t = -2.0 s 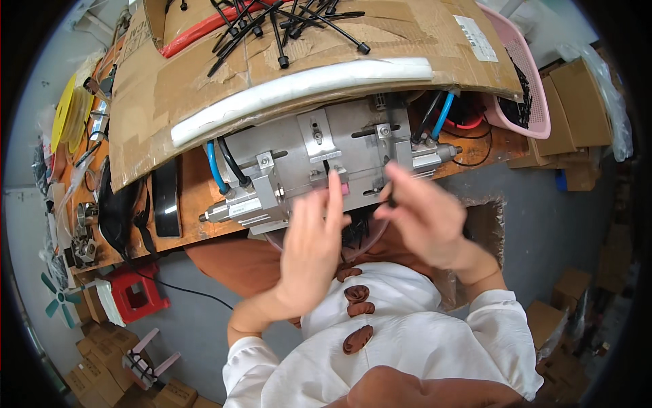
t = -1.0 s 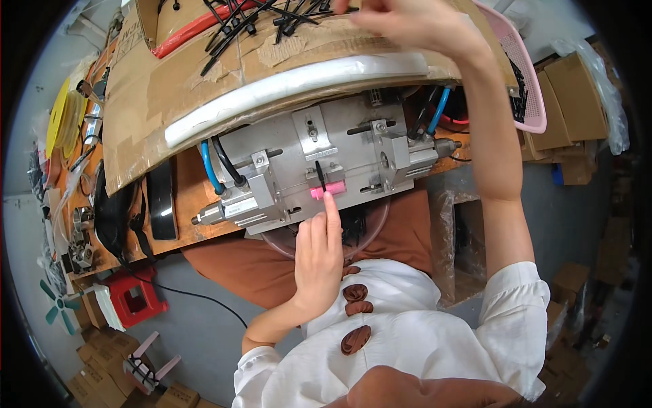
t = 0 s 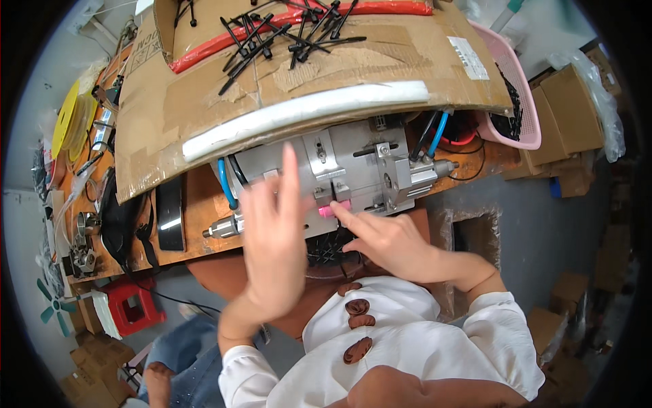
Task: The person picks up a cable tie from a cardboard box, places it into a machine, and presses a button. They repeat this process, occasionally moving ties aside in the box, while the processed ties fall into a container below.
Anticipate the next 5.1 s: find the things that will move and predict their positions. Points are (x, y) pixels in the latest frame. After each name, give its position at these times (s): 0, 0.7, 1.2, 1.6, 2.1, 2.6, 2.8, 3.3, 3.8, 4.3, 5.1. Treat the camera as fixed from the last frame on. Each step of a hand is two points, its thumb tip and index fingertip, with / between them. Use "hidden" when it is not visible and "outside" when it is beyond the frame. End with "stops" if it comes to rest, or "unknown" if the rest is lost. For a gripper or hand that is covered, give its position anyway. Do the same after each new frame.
black cable tie: hidden (232, 94) (221, 114) (330, 194) hidden hidden hidden hidden hidden hidden hidden
black cable tie: hidden hidden hidden (459, 36) (388, 196) (328, 198) (337, 209) hidden hidden hidden hidden
black cable tie: hidden hidden hidden (262, 49) (262, 49) (253, 50) (244, 116) (331, 195) hidden hidden hidden
black cable tie: hidden hidden hidden hidden hidden hidden (222, 54) (222, 54) (171, 80) (173, 105) (332, 194)
black cable tie: hidden hidden hidden (390, 52) (390, 52) (390, 52) (390, 52) (390, 52) (390, 52) (390, 52) (406, 26)
left hand: (302, 198)/(294, 147) (257, 126)/(255, 112) (239, 180)/(234, 153) (336, 245)/(334, 206) (331, 208)/(323, 162) (257, 69)/(247, 58) (273, 189)/(272, 163) (334, 249)/(336, 206) (170, 110)/(172, 90) (184, 148)/(183, 127) (331, 252)/(335, 207)
right hand: (350, 241)/(335, 197) (321, 10)/(320, 10) outside (481, 13)/(445, 15) (385, 223)/(387, 189) (344, 246)/(333, 210) (356, 165)/(346, 133) outside (358, 246)/(341, 222) (372, 224)/(346, 193) (412, 32)/(398, 22)

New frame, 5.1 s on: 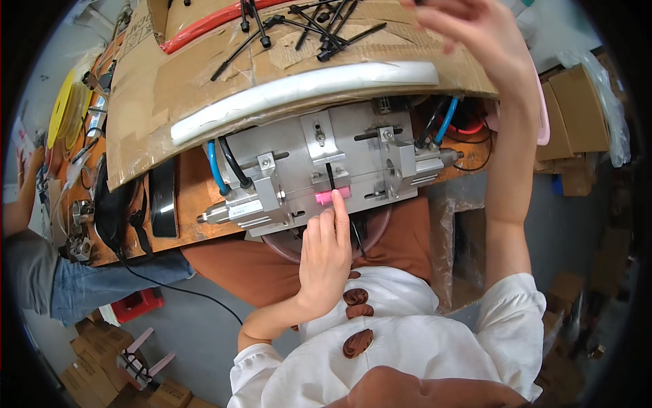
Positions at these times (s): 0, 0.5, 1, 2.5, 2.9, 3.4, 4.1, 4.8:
black cable tie: (419, 2) (330, 180) hidden hidden hidden hidden hidden hidden
black cable tie: (259, 22) (264, 33) (311, 165) hidden hidden hidden hidden hidden
black cable tie: hidden hidden hidden (277, 63) (262, 85) (234, 102) (229, 81) (229, 81)
left hand: (329, 238)/(334, 192) (264, 42)/(268, 26) (315, 227)/(316, 183) (268, 67)/(263, 58) (273, 96)/(251, 84) (239, 111)/(231, 96) (306, 5)/outside (190, 73)/(186, 61)
right hand: (424, 10)/outside (346, 232)/(336, 200) outside (343, 229)/(333, 193) outside (259, 1)/outside (512, 55)/(513, 49) outside

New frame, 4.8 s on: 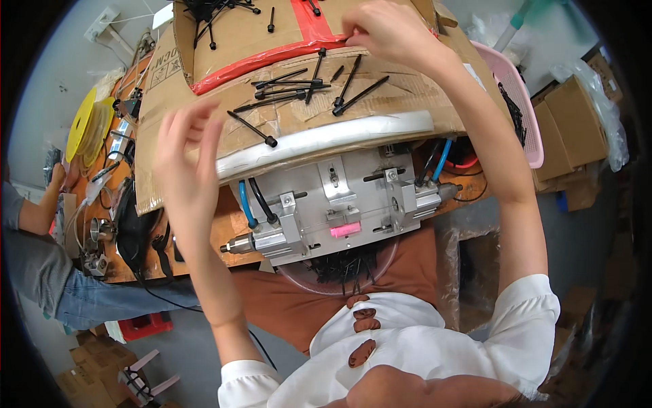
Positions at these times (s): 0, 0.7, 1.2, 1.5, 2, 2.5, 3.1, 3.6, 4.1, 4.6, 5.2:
black cable tie: hidden hidden (287, 64) (514, 92) hidden hidden hidden hidden hidden hidden hidden
black cable tie: hidden hidden hidden hidden hidden hidden hidden hidden (322, 27) (501, 86) hidden
left hand: (222, 121)/(217, 109) (249, 228)/(246, 219) (249, 247)/(245, 238) (258, 238)/(256, 230) (228, 99)/(229, 86) (221, 38)/(221, 24) (218, 117)/(218, 90) (194, 183)/(191, 157) (208, 129)/(208, 108) (253, 80)/(257, 63) (260, 163)/(255, 148)
right hand: (355, 41)/(357, 36) (512, 85)/(514, 76) (320, 56)/(324, 49) (521, 99)/(526, 94) (315, 5)/(331, 2) (303, 23)/(309, 15) (244, 4)/(245, 2) (278, 29)/(275, 26) (348, 26)/(349, 21) (506, 86)/(507, 79) (469, 62)/(468, 60)

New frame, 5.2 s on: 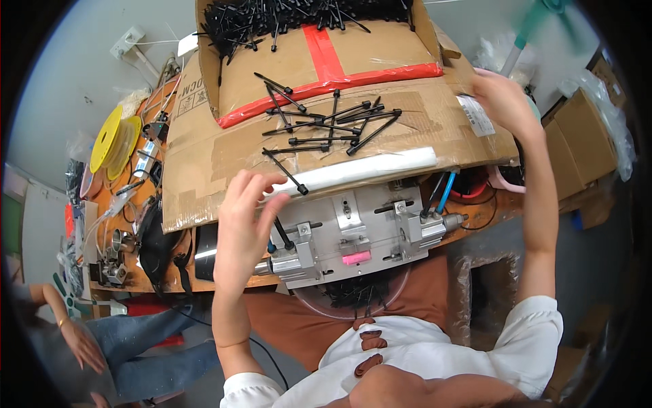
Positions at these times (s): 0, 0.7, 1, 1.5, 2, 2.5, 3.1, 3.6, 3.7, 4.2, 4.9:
black cable tie: (285, 171) (277, 166) (259, 154) (352, 239) (353, 242) (355, 240) (358, 270) hidden hidden hidden hidden
black cable tie: hidden (285, 82) (381, 59) (468, 147) (473, 169) (467, 176) (362, 246) (356, 251) (359, 258) hidden hidden
black cable tie: hidden hidden hidden (294, 141) (294, 141) (294, 141) (294, 141) (314, 133) (315, 134) (270, 148) (353, 243)
left hand: (282, 194)/(279, 182) (286, 198)/(281, 186) (269, 200)/(266, 187) (360, 287)/(357, 254) (361, 286)/(359, 255) (361, 285)/(359, 254) (315, 162)/(307, 149) (321, 146)/(303, 137) (324, 145)/(308, 136) (273, 193)/(270, 177) (353, 288)/(357, 253)
right hand: (474, 95)/(473, 93) (301, 91)/(297, 84) (379, 60)/(371, 61) (492, 165)/(478, 147) (484, 198)/(480, 182) (472, 212)/(471, 196) (372, 289)/(367, 259) (376, 277)/(369, 246) (392, 253)/(384, 229) (372, 66)/(364, 61) (441, 207)/(447, 190)

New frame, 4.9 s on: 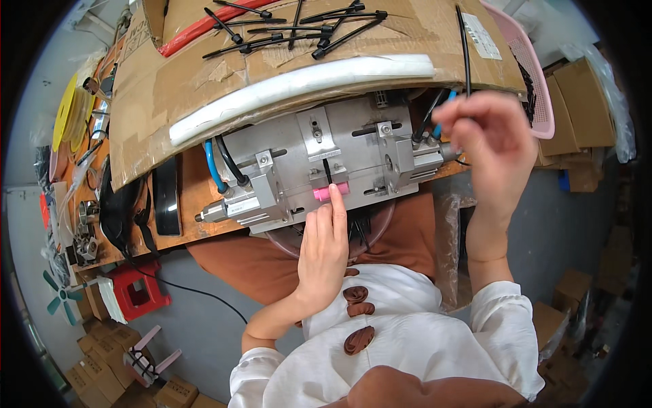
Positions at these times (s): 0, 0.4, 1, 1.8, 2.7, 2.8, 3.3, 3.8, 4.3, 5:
black cable tie: (465, 53) (330, 179) (329, 184) hidden hidden hidden hidden hidden hidden hidden
black cable tie: (285, 39) (273, 38) (279, 44) (268, 166) (334, 194) hidden hidden hidden hidden hidden
black cable tie: (347, 38) (347, 38) (347, 38) (347, 38) (347, 38) (347, 38) (314, 41) (410, 19) (328, 173) hidden
black cable tie: (242, 46) (242, 46) (242, 46) (242, 46) (242, 46) (261, 41) (301, 170) (326, 168) hidden hidden
black cable tie: (223, 26) (223, 26) (223, 26) (223, 26) (223, 26) (223, 26) (223, 26) (223, 26) (217, 25) (330, 172)
black cable tie: hidden hidden hidden hidden hidden hidden hidden (350, 29) (350, 29) (349, 125)
left hand: (331, 228)/(332, 185) (227, 43)/(226, 29) (251, 51)/(247, 37) (295, 219)/(284, 174) (277, 59)/(254, 37) (276, 44)/(255, 29) (313, 227)/(312, 186) (322, 219)/(327, 172) (233, 50)/(231, 38) (336, 229)/(337, 188)
right hand: (445, 126)/(453, 105) (338, 232)/(336, 195) (361, 167)/(348, 134) outside (353, 230)/(346, 192) (346, 229)/(336, 192) (314, 29)/(312, 10) (431, 54)/(417, 35) (340, 228)/(332, 190) (364, 13)/(362, 8)

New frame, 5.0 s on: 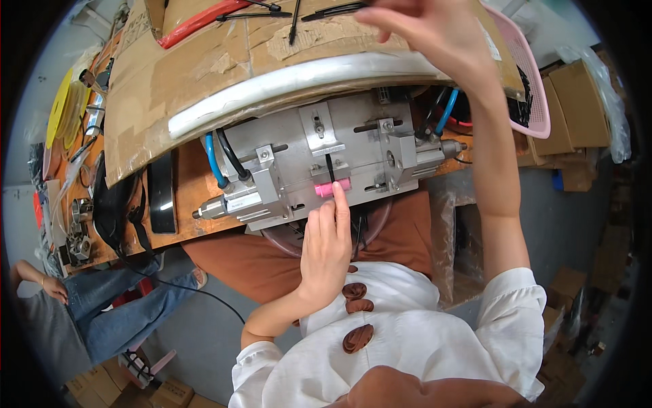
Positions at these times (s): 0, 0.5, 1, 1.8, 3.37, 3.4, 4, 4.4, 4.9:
black cable tie: (351, 124) (348, 183) (331, 178) hidden hidden hidden hidden hidden hidden
black cable tie: (255, 15) (261, 15) (252, 50) (329, 171) hidden hidden hidden hidden hidden
black cable tie: (249, 5) (249, 5) (249, 5) (249, 5) (325, 173) (326, 172) (340, 202) hidden hidden
black cable tie: (336, 11) (336, 11) (336, 11) (353, 10) hidden hidden hidden hidden hidden
black cable tie: hidden hidden hidden hidden hidden hidden (351, 177) (331, 173) hidden
black cable tie: hidden hidden hidden hidden hidden hidden (398, 8) (398, 8) (382, 13)
left hand: (335, 228)/(337, 186) (234, 49)/(250, 22) (212, 90)/(222, 72) (335, 225)/(336, 185) (333, 228)/(332, 190) (336, 226)/(334, 188) (327, 235)/(316, 190) (321, 235)/(305, 194) (329, 225)/(328, 179)
right hand: (369, 14)/(367, 9) (356, 228)/(355, 194) (345, 225)/(338, 190) (378, 13)/(376, 3) outside outside (360, 223)/(357, 189) (343, 226)/(335, 188) (411, 19)/(416, 13)

